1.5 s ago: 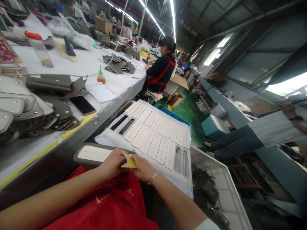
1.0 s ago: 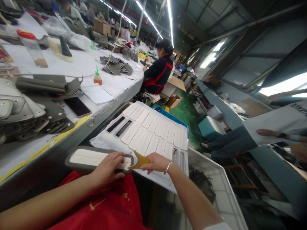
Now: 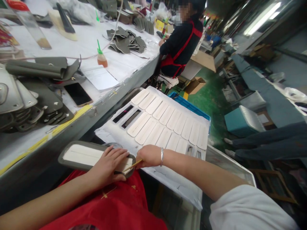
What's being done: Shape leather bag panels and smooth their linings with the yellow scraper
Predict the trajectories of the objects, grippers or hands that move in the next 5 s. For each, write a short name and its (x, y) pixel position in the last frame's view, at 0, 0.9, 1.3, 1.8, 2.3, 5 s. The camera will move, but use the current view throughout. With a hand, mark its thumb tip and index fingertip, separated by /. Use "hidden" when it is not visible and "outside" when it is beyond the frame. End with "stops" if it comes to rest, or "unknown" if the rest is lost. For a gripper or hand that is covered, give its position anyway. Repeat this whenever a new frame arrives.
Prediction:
yellow forked scraper: (134, 165) (138, 167) (146, 167) (148, 185) (145, 193) hidden
left hand: (123, 176)/(129, 155) (123, 175)/(130, 154) (123, 176)/(132, 156) (120, 175)/(134, 156) (126, 172)/(120, 176) (125, 176)/(124, 179)
right hand: (137, 169)/(138, 165) (138, 171)/(139, 168) (144, 172)/(146, 171) (139, 186)/(147, 202) (137, 194)/(141, 208) unknown

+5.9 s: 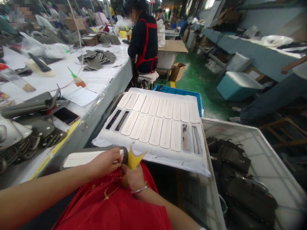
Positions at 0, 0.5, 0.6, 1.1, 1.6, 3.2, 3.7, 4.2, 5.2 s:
yellow forked scraper: (133, 162) (132, 162) (132, 162) (130, 159) (127, 172) (126, 168) (127, 163) (125, 165) (120, 169)
left hand: (120, 163)/(119, 166) (118, 162)/(118, 165) (118, 162)/(117, 165) (119, 158)/(117, 161) (118, 158)/(116, 160) (115, 163)/(121, 144) (116, 163)/(122, 144) (112, 156)/(121, 144) (107, 169)/(114, 147)

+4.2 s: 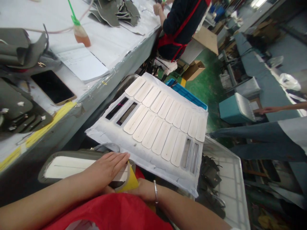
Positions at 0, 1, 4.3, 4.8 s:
yellow forked scraper: (131, 190) (126, 200) hidden (156, 180)
olive leather bag piece with white lining: (83, 168) (82, 171) (82, 172) (80, 178)
left hand: (116, 172)/(128, 158) (107, 192)/(121, 163) (118, 188)/(123, 164) (121, 191)/(128, 163)

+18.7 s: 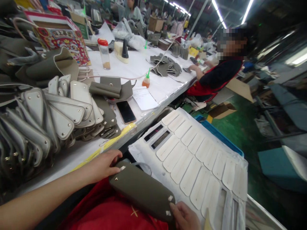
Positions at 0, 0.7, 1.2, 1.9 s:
left hand: (119, 168)/(122, 159) (123, 173)/(129, 166) (124, 172)/(129, 168) unknown

